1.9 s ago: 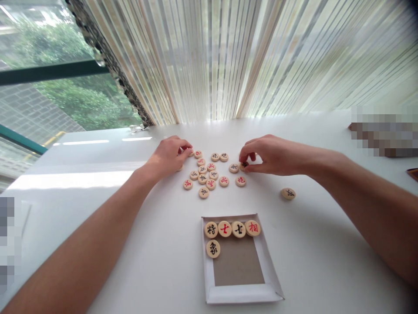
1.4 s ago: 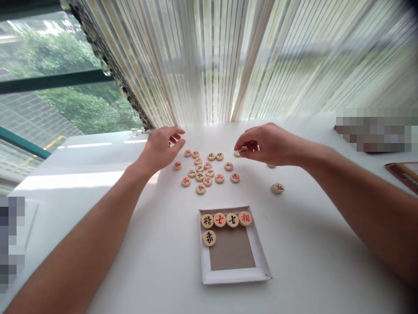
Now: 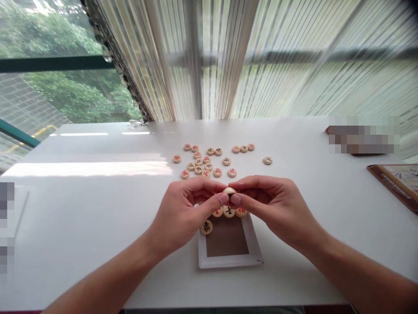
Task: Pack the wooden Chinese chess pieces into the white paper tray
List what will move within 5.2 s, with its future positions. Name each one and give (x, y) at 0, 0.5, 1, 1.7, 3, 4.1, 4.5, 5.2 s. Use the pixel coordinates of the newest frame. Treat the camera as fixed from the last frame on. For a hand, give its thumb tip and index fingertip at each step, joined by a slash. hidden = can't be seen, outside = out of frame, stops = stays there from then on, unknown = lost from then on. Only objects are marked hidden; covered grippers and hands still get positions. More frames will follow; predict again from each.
round wooden chess piece with black elephant character: (229, 193) (233, 198) (231, 193) (233, 197) (235, 203) (235, 206) (233, 200) (232, 199)
left hand: (237, 203)/(233, 193) (236, 202)/(234, 197) (235, 199)/(230, 185) (237, 211)/(238, 191) (235, 215)/(242, 194) (234, 216)/(240, 201) (230, 209)/(239, 191) (230, 206)/(230, 197)
right hand: (229, 209)/(229, 189) (231, 206)/(231, 193) (235, 192)/(229, 181) (229, 216)/(227, 192) (229, 225)/(235, 200) (232, 225)/(224, 207) (232, 217)/(235, 193) (231, 220)/(227, 197)

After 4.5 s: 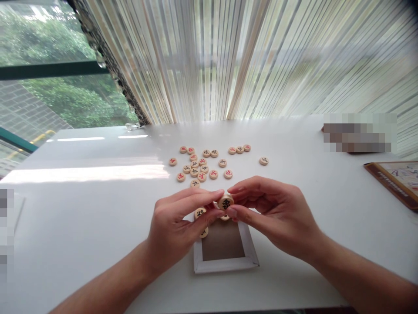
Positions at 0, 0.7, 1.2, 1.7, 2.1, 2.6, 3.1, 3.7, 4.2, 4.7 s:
round wooden chess piece with black elephant character: (226, 203) (225, 203) (227, 206) (232, 212) (230, 211) (230, 211) (227, 208) (227, 215) (212, 231) (201, 234)
left hand: (223, 212)/(231, 195) (223, 210)/(223, 200) (227, 219)/(234, 196) (228, 220)/(238, 205) (231, 222)/(234, 204) (229, 220)/(231, 205) (228, 219)/(230, 202) (220, 214)/(229, 219) (190, 186)/(199, 183) (190, 194)/(198, 193)
right hand: (224, 221)/(227, 196) (224, 224)/(220, 200) (225, 231)/(218, 203) (221, 234)/(229, 219) (227, 211)/(230, 224) (224, 229)/(230, 222) (224, 224)/(219, 214) (229, 224)/(226, 217) (219, 235)/(215, 232) (206, 236)/(200, 234)

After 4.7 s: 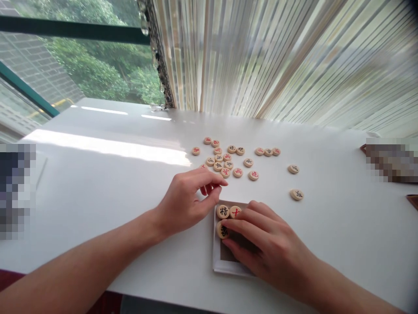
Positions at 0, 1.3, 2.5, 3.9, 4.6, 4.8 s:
left hand: (218, 187)/(227, 188) (217, 184)/(225, 185) (209, 177)/(212, 174) (208, 178)/(213, 175) (198, 166)/(200, 162) (197, 165)/(199, 162)
right hand: (229, 234)/(223, 231) (232, 234)/(232, 233) (284, 175)/(283, 188) (283, 175)/(282, 188) (298, 162)/(294, 171) (296, 163)/(293, 172)

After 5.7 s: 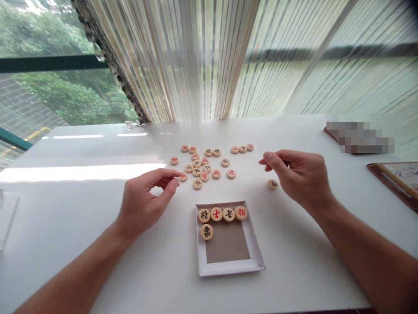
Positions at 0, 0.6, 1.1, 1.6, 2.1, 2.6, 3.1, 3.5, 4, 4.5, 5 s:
round wooden chess piece with red horse character: (234, 150) (234, 150) (234, 150) (234, 150) (234, 150) (234, 150) (234, 150) (234, 150) (234, 150) (238, 153) (224, 175)
left hand: (176, 181)/(180, 177) (178, 182)/(182, 178) (180, 176)/(182, 173) (175, 166)/(178, 164) (186, 159)/(189, 157) (178, 162)/(182, 161) (175, 159)/(178, 158) (176, 159)/(178, 158) (177, 161)/(181, 159) (179, 162)/(183, 161) (203, 180)/(208, 177)
right hand: (265, 155)/(261, 165) (268, 150)/(261, 164) (290, 135)/(280, 148) (272, 147)/(266, 159) (263, 153)/(260, 168) (262, 151)/(257, 165) (246, 114)/(242, 125) (244, 143)/(240, 143) (236, 152)/(229, 151) (236, 154)/(230, 154) (224, 178)/(222, 166)

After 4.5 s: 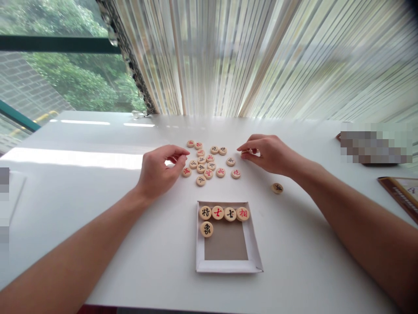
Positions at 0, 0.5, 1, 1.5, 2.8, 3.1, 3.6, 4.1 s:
round wooden chess piece with red horse character: (245, 153) (233, 174) (233, 200) (234, 203) (236, 201) (236, 202) (240, 207) (241, 210)
left hand: (185, 157)/(188, 155) (209, 176)/(213, 174) (232, 201)/(231, 199) (235, 204)/(234, 204) (238, 208)/(241, 190) (237, 212)/(244, 191) (233, 215)/(242, 203) (238, 216)/(244, 207)
right hand: (243, 154)/(236, 153) (232, 176)/(229, 164) (233, 208)/(232, 188) (233, 209)/(234, 199) (239, 200)/(233, 190) (236, 209)/(231, 192) (229, 226)/(235, 204) (236, 215)/(242, 214)

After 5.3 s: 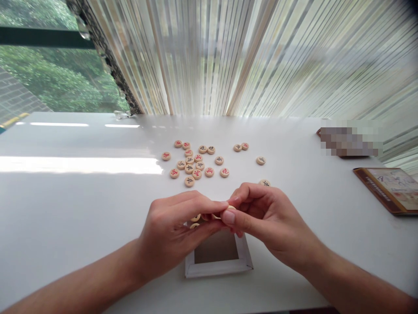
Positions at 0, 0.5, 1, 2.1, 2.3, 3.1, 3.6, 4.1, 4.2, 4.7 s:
round wooden chess piece with red horse character: (230, 211) (228, 214) (233, 217) (227, 206) (226, 205) (226, 211) (232, 220) (229, 218) (229, 217) (232, 220)
left hand: (227, 221)/(237, 213) (224, 220)/(235, 213) (221, 223)/(240, 211) (221, 213)/(224, 200) (221, 214)/(222, 199) (225, 222)/(232, 203) (229, 228)/(236, 214) (230, 230)/(237, 213) (229, 229)/(235, 212) (227, 225)/(237, 214)
right hand: (220, 231)/(232, 216) (222, 245)/(231, 213) (225, 248)/(227, 218) (225, 226)/(227, 199) (225, 230)/(225, 199) (226, 226)/(220, 218) (216, 248)/(230, 235) (223, 222)/(232, 235) (225, 225)/(231, 235) (217, 240)/(232, 237)

